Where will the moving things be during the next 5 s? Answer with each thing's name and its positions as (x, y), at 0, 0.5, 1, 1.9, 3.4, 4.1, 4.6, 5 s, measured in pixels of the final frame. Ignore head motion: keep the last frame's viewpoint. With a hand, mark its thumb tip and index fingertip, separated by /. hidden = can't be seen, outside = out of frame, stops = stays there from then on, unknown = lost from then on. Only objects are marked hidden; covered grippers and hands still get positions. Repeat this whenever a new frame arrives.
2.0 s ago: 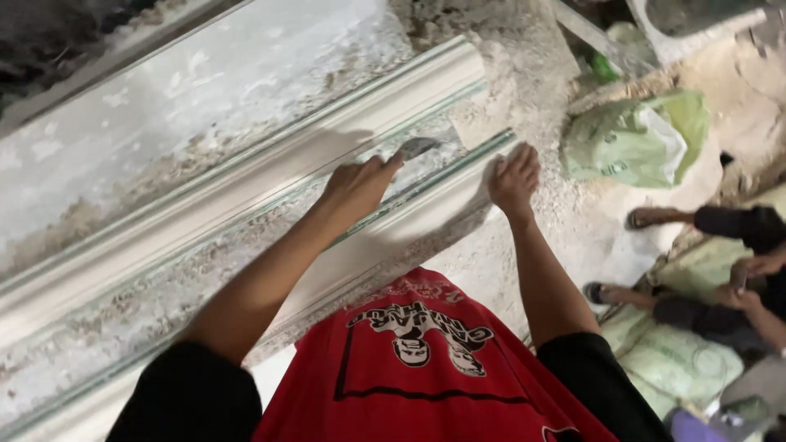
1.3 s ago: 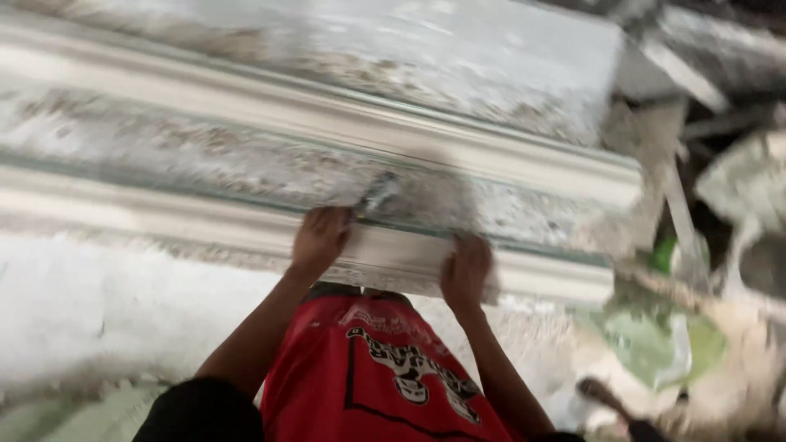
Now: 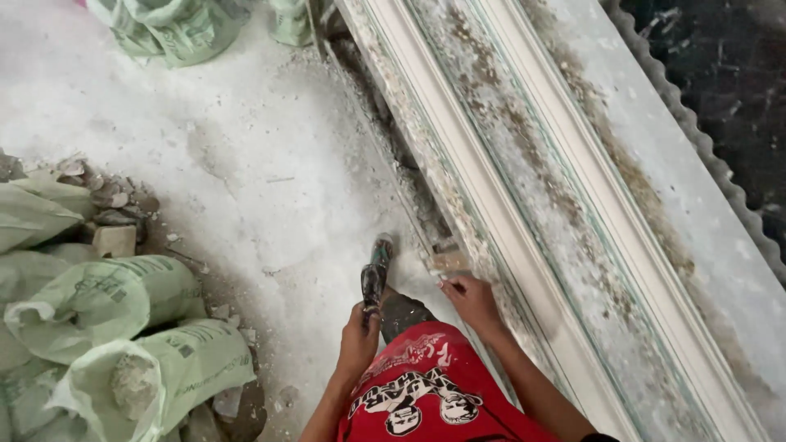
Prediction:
metal putty knife with dark handle: (372, 289) (353, 112) outside outside outside outside outside outside
left hand: (375, 314)/(372, 304) (360, 118)/(354, 128) outside/(372, 11) outside outside outside outside outside
right hand: (444, 285)/(447, 282) (393, 133)/(395, 136) (377, 7)/outside outside outside (401, 23)/(407, 23) outside/(401, 1) outside/(390, 4)

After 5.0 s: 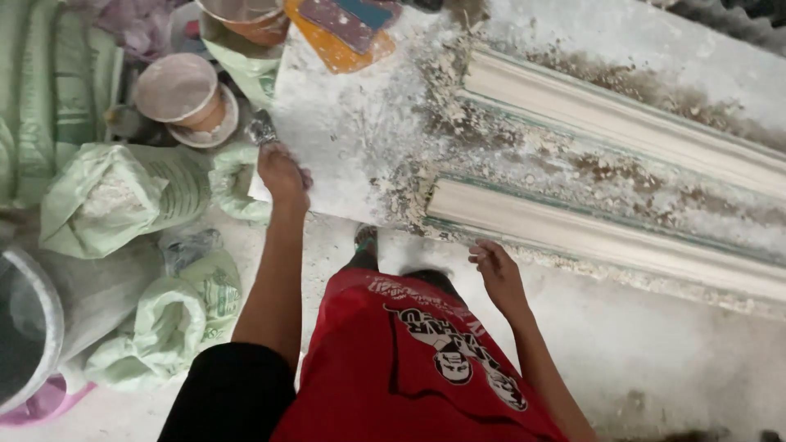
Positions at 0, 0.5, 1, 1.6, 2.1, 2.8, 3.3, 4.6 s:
metal putty knife with dark handle: (264, 136) (446, 225) (487, 237) (475, 236) (488, 240) (491, 241) (500, 240) (494, 254)
left hand: (283, 156)/(284, 152) (420, 238)/(434, 217) (460, 247)/(469, 238) (455, 244)/(463, 235) (468, 246)/(473, 240) (461, 243)/(477, 237) (483, 247)/(491, 239) (472, 255)/(488, 244)
right hand: (482, 257)/(478, 244) (531, 270)/(557, 265) (531, 255)/(577, 259) (534, 254)/(576, 259) (535, 255)/(584, 262) (533, 257)/(583, 261) (530, 255)/(579, 260) (545, 261)/(587, 268)

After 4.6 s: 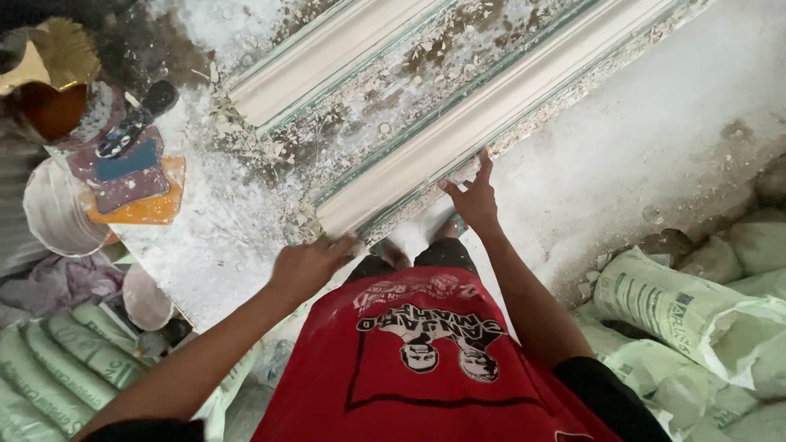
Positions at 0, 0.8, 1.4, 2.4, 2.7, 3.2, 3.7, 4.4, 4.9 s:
metal putty knife with dark handle: (364, 238) (391, 206) (419, 188) (454, 162) (420, 188) (421, 175) (439, 155) (459, 150) (476, 161)
left hand: (343, 259)/(351, 236) (370, 229)/(377, 213) (395, 217)/(405, 198) (428, 189)/(432, 171) (402, 202)/(408, 189) (407, 189)/(409, 183) (420, 170)/(427, 167) (448, 161)/(449, 151) (454, 186)/(452, 167)
right hand: (441, 183)/(488, 150) (442, 184)/(490, 151) (444, 183)/(490, 151) (438, 189)/(482, 156) (439, 188)/(486, 154) (452, 190)/(471, 165) (522, 159)/(520, 157) (503, 138)/(537, 110) (513, 135)/(549, 108)

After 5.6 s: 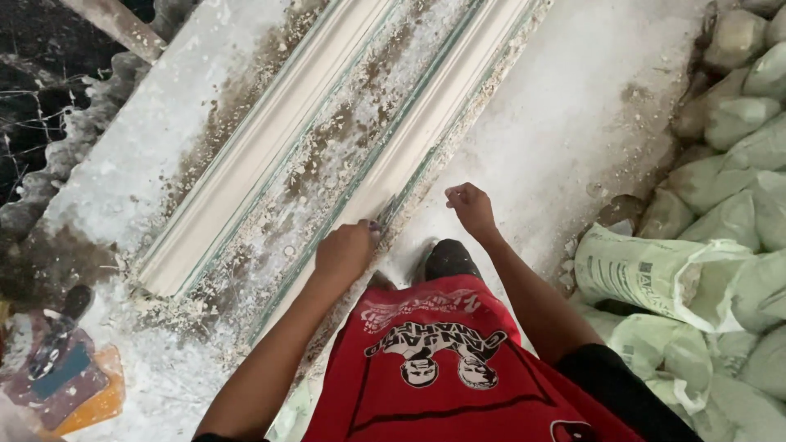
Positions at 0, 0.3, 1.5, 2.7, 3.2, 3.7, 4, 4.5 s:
metal putty knife with dark handle: (382, 219) (391, 210) (429, 156) (429, 161) (448, 133) (428, 162) (435, 152) (453, 149)
left hand: (370, 236)/(368, 229) (382, 226)/(382, 218) (416, 171)/(417, 166) (422, 179)/(421, 170) (437, 146)/(435, 139) (419, 180)/(419, 170) (423, 172)/(425, 148) (443, 175)/(443, 166)
right hand: (448, 192)/(449, 193) (449, 189)/(449, 189) (457, 178)/(460, 163) (441, 167)/(459, 136) (441, 170)/(456, 143) (441, 164)/(459, 140) (444, 166)/(457, 145) (463, 185)/(463, 184)

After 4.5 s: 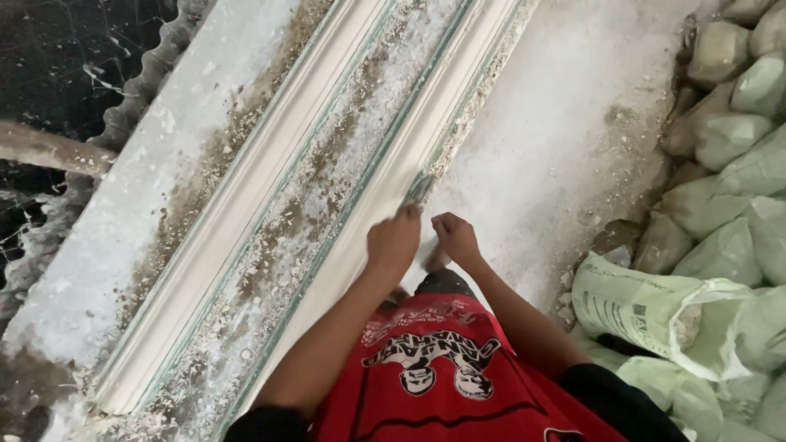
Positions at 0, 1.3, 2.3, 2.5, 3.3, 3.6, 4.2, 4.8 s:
metal putty knife with dark handle: (415, 195) (450, 157) (436, 174) (446, 157) (470, 125) (463, 138) (480, 115) (492, 100)
left hand: (408, 223)/(408, 213) (445, 185)/(440, 174) (430, 195)/(428, 184) (443, 171)/(441, 162) (466, 142)/(459, 137) (459, 152)/(450, 147) (472, 135)/(464, 133) (484, 111)/(476, 119)
right hand: (435, 223)/(436, 221) (479, 126)/(498, 86) (476, 126)/(489, 92) (477, 126)/(489, 91) (475, 133)/(486, 101) stops

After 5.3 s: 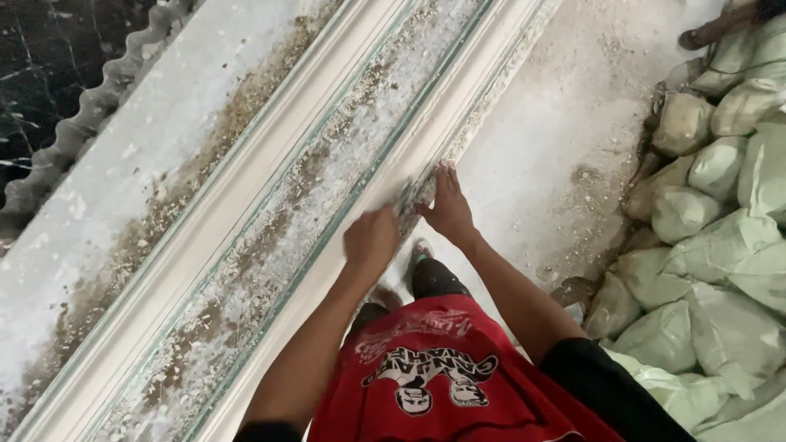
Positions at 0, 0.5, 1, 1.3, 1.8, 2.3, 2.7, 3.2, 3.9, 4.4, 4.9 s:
metal putty knife with dark handle: (403, 201) (403, 201) (407, 202) (436, 164) (420, 201) (445, 182) (477, 141) (469, 144) (460, 136) (465, 124) (465, 130)
left hand: (389, 217)/(390, 215) (393, 213)/(393, 207) (389, 232)/(400, 212) (417, 207)/(420, 179) (398, 244)/(406, 209) (439, 218)/(437, 188) (467, 169)/(466, 152) (455, 174)/(453, 164) (450, 160)/(450, 149) (457, 142)/(456, 135) (459, 145)/(462, 124)
right hand: (415, 209)/(439, 165) (416, 206)/(437, 167) (424, 203)/(444, 166) (456, 178)/(451, 172) (491, 136)/(490, 136) (472, 140)/(494, 94) (476, 146)/(498, 99) (476, 139)/(498, 97) (509, 106)/(505, 101) stops

